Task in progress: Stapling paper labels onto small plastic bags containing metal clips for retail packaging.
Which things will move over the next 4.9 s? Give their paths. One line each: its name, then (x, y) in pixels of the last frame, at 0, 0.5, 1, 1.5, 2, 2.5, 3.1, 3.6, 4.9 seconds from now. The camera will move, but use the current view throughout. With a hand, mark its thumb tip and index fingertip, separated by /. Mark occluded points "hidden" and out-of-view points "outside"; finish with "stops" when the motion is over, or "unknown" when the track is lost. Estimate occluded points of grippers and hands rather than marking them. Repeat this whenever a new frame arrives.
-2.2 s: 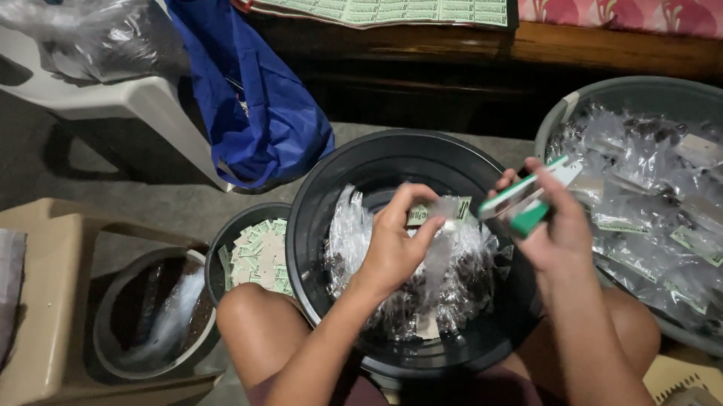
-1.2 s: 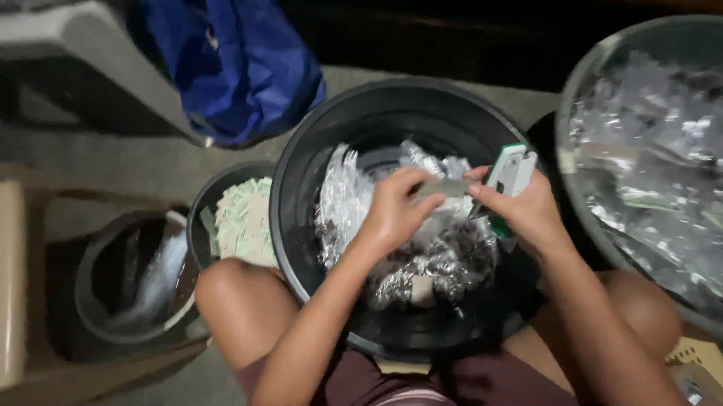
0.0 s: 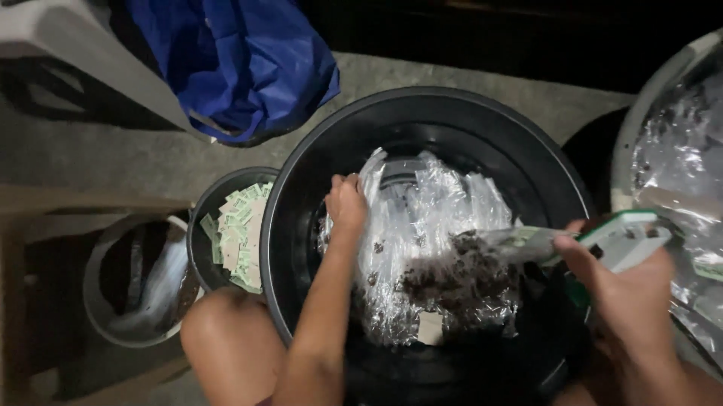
green and white stapler: (621, 242) (559, 239) (636, 262) (588, 259) (609, 326) (600, 305) (509, 242) (565, 239) (547, 277)
clear clip bags with green label: (497, 250) (489, 248) (532, 261) (505, 272) (482, 347) (472, 343) (467, 313) (477, 237) (466, 298)
left hand: (355, 185)/(358, 184) (402, 181)/(398, 172) (435, 252)/(435, 248) (437, 276)/(442, 271) (471, 350)/(458, 290) (463, 327)/(472, 322) (469, 309)/(465, 307) (434, 204)/(439, 194) (454, 258)/(432, 260)
right hand: (561, 238)/(574, 235) (517, 240)/(549, 231) (571, 258)/(612, 259) (526, 252)/(568, 257) (530, 310)/(569, 304) (522, 297)/(549, 291) (491, 225)/(499, 255) (520, 245)/(545, 244) (485, 272)/(517, 268)

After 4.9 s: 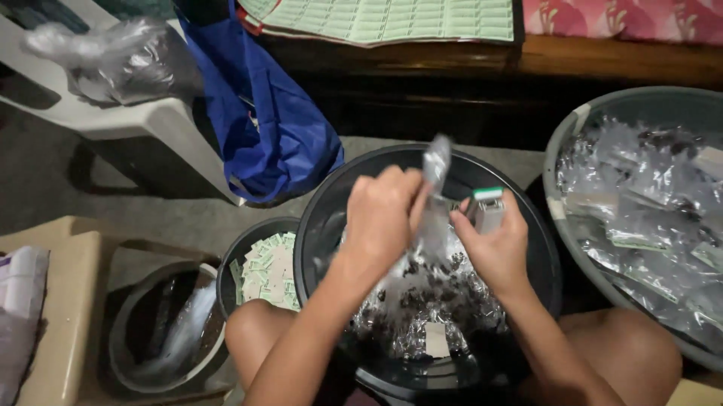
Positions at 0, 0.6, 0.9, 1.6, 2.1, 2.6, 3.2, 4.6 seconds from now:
green and white stapler: (486, 210) (519, 219) (509, 221) (497, 193) (517, 189) (479, 199) (480, 209) (484, 242)
clear clip bags with green label: (441, 226) (447, 255) (444, 251) (449, 261) (436, 250) (447, 264) (440, 267) (436, 243)
left hand: (428, 192)/(416, 197) (453, 229)/(469, 230) (445, 241)/(453, 232) (456, 245)/(447, 228) (438, 245)/(426, 229) (456, 252)/(445, 235) (451, 258)/(440, 245) (409, 215)/(399, 174)
right hand: (451, 216)/(468, 207) (462, 232)/(488, 213) (458, 232)/(483, 217) (475, 170)/(485, 195) (498, 172)/(503, 192) (466, 181)/(470, 199) (466, 197)/(473, 215) (455, 259)/(468, 246)

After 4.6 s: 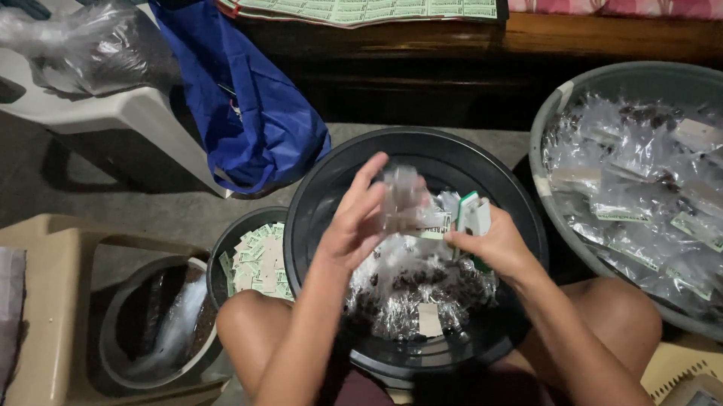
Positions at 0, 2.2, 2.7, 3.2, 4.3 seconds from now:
green and white stapler: (472, 220) (607, 218) (459, 199) (531, 180) (536, 178)
clear clip bags with green label: (429, 319) (425, 288) (423, 209) (474, 173) (477, 169)
left hand: (396, 195)/(385, 154) (422, 281)/(426, 286) (427, 210)/(415, 207) (355, 210)/(350, 218) (376, 220)/(380, 210)
right hand: (444, 239)/(457, 225) (578, 228)/(599, 210) (436, 208)/(444, 194) (500, 188)/(518, 173) (503, 186)/(522, 176)

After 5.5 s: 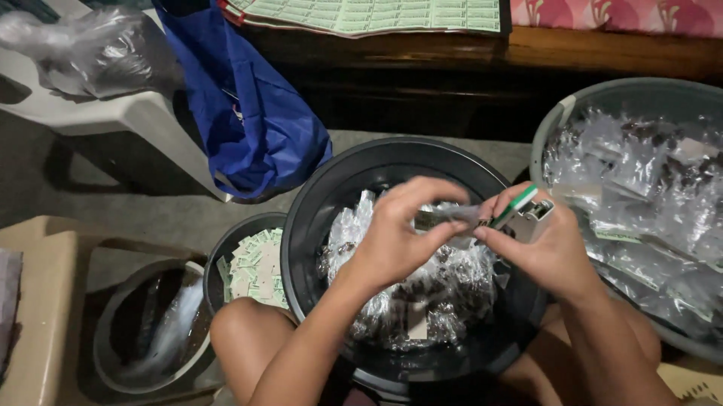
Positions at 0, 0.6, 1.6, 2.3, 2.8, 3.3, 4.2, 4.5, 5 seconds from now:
green and white stapler: (523, 212) (526, 209) (496, 207) (523, 188) (494, 202) (487, 182) (521, 199) (455, 207) (512, 212)
clear clip bags with green label: (450, 219) (437, 242) (459, 241) (468, 194) (450, 210) (430, 200) (434, 239) (434, 258) (425, 254)
left hand: (467, 228)/(469, 199) (446, 241)/(435, 211) (454, 232)/(461, 231) (387, 220)/(356, 214) (377, 191)/(375, 192) (423, 213)/(396, 183) (432, 233)/(423, 221) (437, 254)/(433, 246) (414, 252)/(412, 243)
right hand: (472, 234)/(492, 213) (531, 198)/(527, 192) (487, 191)/(490, 204) (491, 198)/(506, 186) (469, 211)/(480, 199) (446, 199)/(457, 184) (495, 181)/(507, 179) (436, 196)/(444, 213) (483, 220)/(498, 224)

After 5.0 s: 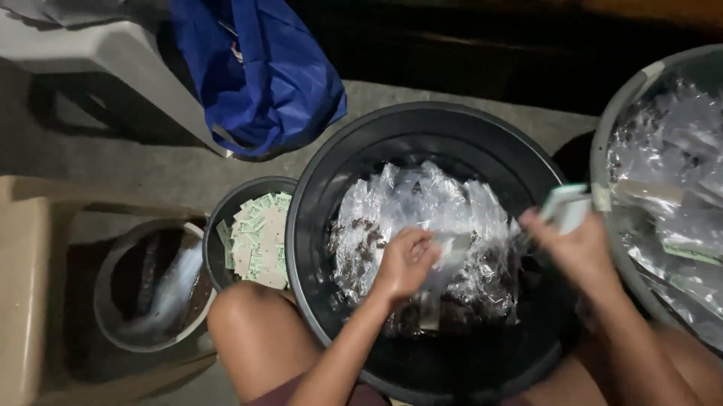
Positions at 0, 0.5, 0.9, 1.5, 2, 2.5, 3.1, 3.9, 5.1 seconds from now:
green and white stapler: (563, 211) (583, 206) (558, 211) (535, 232) (561, 234) (532, 234) (579, 236) (593, 228) (556, 195)
clear clip bags with green label: (450, 250) (512, 198) (495, 211) (472, 237) (490, 236) (472, 237) (490, 247) (466, 255) (446, 268)
left hand: (438, 249)/(435, 235) (394, 191)/(376, 184) (377, 168)/(371, 172) (387, 147)/(388, 147) (444, 155)/(429, 148) (481, 180)/(466, 163) (512, 245)/(536, 201) (483, 246)/(468, 226) (446, 255)/(425, 238)
right hand: (525, 218)/(542, 222) (535, 210)/(552, 202) (521, 218)/(531, 213) (497, 246)/(515, 231) (518, 245)/(538, 230) (481, 235)/(505, 227) (505, 240)/(532, 220) (526, 213)/(554, 211) (561, 172)/(545, 186)

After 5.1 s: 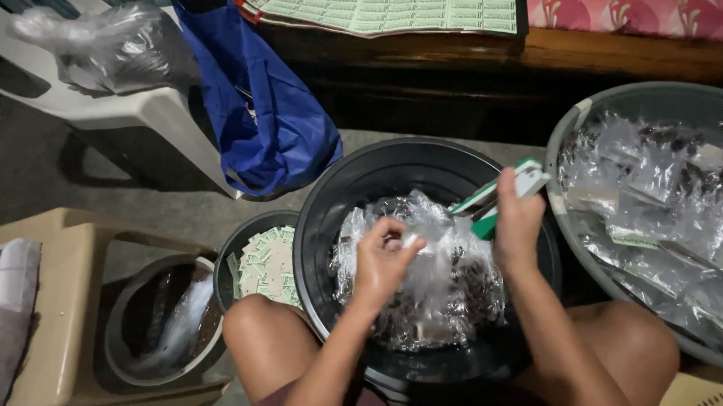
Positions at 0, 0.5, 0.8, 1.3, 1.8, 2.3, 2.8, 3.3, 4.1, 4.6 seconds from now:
green and white stapler: (506, 193) (463, 201) (466, 211) (498, 199) (495, 228) (471, 236) (496, 240) (498, 227) (670, 130) (675, 156)
clear clip bags with green label: (427, 257) (439, 260) (442, 264) (446, 254) (438, 233) (435, 239) (446, 248) (451, 255) (583, 200) (707, 124)
left hand: (425, 246)/(408, 234) (451, 253)/(438, 244) (448, 257)/(443, 241) (437, 250)/(433, 237) (459, 266)/(417, 209) (420, 255)/(418, 242) (440, 258)/(436, 193) (458, 281)/(441, 199) (458, 305)/(466, 291) (397, 319)/(403, 303)
right hand: (505, 174)/(498, 188) (444, 190)/(452, 207) (442, 206)/(458, 219) (492, 178)/(488, 195) (461, 237)/(475, 229) (460, 246)/(469, 233) (461, 248)/(472, 241) (486, 246)/(494, 226) (638, 147)/(684, 126) (686, 180)/(689, 168)

